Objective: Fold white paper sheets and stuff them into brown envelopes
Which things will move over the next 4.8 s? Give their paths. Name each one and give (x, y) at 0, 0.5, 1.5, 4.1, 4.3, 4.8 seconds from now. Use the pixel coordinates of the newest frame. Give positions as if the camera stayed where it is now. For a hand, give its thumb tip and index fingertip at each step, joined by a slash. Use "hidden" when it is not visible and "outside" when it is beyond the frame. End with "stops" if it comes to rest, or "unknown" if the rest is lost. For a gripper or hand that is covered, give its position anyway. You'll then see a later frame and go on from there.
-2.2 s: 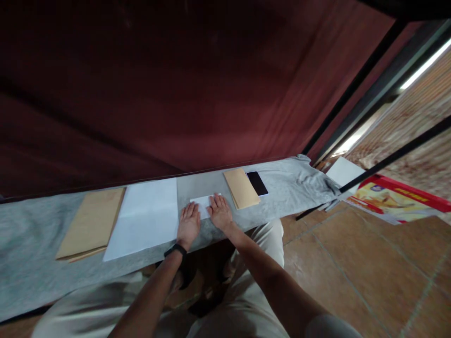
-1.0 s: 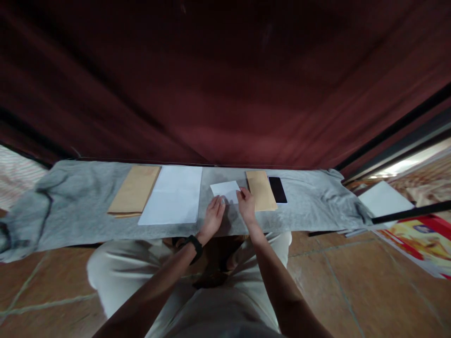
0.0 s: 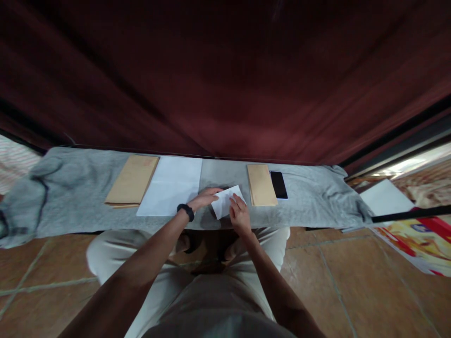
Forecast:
brown envelope: (133, 179) (133, 179) (133, 179) (184, 198) (187, 199) (190, 202)
left hand: (219, 199)/(225, 194) (220, 199)/(224, 192) (221, 206)/(218, 194) (193, 207)/(188, 211) (198, 211)/(193, 212) (201, 215)/(201, 216)
right hand: (232, 208)/(229, 199) (229, 207)/(229, 197) (229, 202)/(231, 192) (216, 203)/(210, 200) (212, 204)/(206, 204) (212, 209)/(210, 210)

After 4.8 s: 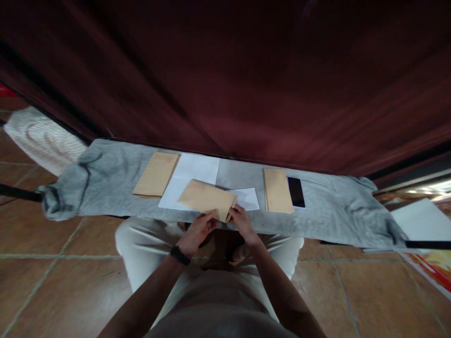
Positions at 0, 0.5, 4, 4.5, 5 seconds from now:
brown envelope: (207, 199) (207, 204) (238, 237) (232, 231) (222, 220)
left hand: (217, 213)/(216, 214) (218, 225)/(222, 197) (224, 245)/(243, 228) (226, 241)/(244, 224) (219, 231)/(231, 210)

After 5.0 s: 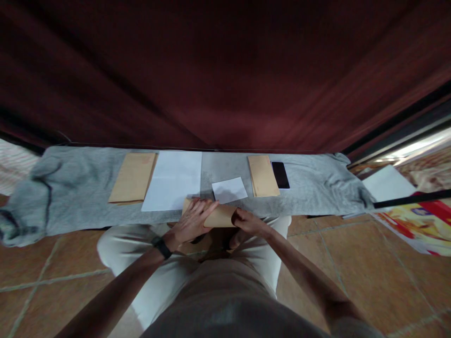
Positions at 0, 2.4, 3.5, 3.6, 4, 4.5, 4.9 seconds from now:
brown envelope: (210, 213) (221, 224) (212, 216) (208, 211) (197, 204) (192, 206) (191, 206)
left hand: (210, 225)/(218, 203) (210, 231)/(230, 220) (210, 227)/(228, 210) (206, 223)/(225, 206) (198, 215)/(212, 194) (195, 214)/(207, 193) (194, 214)/(206, 195)

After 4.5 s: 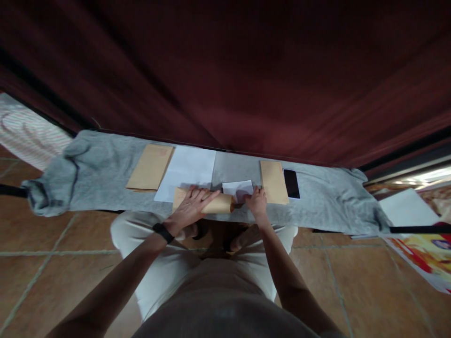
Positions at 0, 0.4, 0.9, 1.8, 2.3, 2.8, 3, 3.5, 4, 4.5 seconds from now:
folded white paper: (237, 192) (238, 192) (241, 192) (252, 197) (245, 203) (247, 200) (248, 200) (248, 209) stops
right hand: (248, 197)/(255, 187) (247, 197)/(254, 189) (251, 195)/(252, 196) (263, 204)/(260, 202) (259, 206)/(255, 206) (257, 206)/(253, 203) (259, 204)/(255, 205) (259, 211)/(256, 208) (257, 212)/(255, 213) (258, 204)/(253, 211)

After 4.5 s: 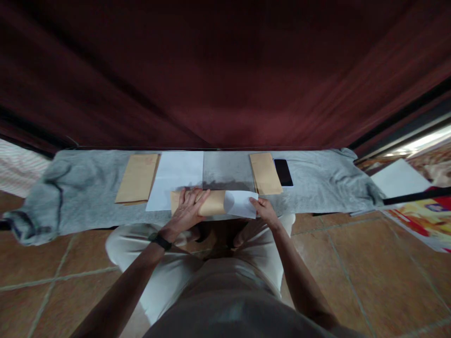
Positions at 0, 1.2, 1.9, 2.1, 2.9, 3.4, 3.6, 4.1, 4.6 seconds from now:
brown envelope: (198, 203) (205, 204) (210, 206) (211, 204) (222, 187) (217, 190) stops
left hand: (204, 215)/(208, 191) (213, 216)/(217, 192) (215, 216)/(224, 193) (217, 214)/(226, 193) unknown
right hand: (250, 199)/(247, 206) (241, 205)/(239, 207) (237, 209)/(237, 214) (237, 206)/(235, 210) (242, 200)/(240, 200) (234, 203)/(231, 207) (232, 201)/(230, 207) (236, 201)/(233, 206) (236, 202)/(234, 207)

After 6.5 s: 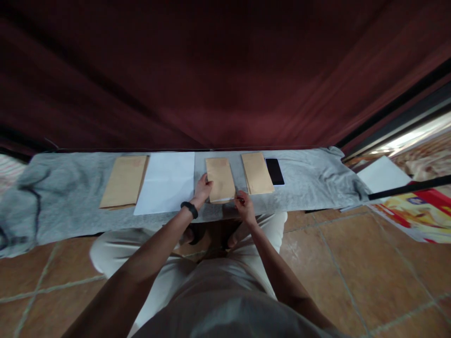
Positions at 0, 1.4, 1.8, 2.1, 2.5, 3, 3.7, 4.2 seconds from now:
left hand: (213, 183)/(210, 175) (213, 203)/(218, 195) (211, 203)/(218, 195) (210, 203)/(218, 195) (210, 204)/(219, 195) (219, 207)/(224, 198) (224, 192)/(223, 181) (229, 181)/(228, 171)
right hand: (235, 199)/(237, 192) (231, 200)/(228, 196) stops

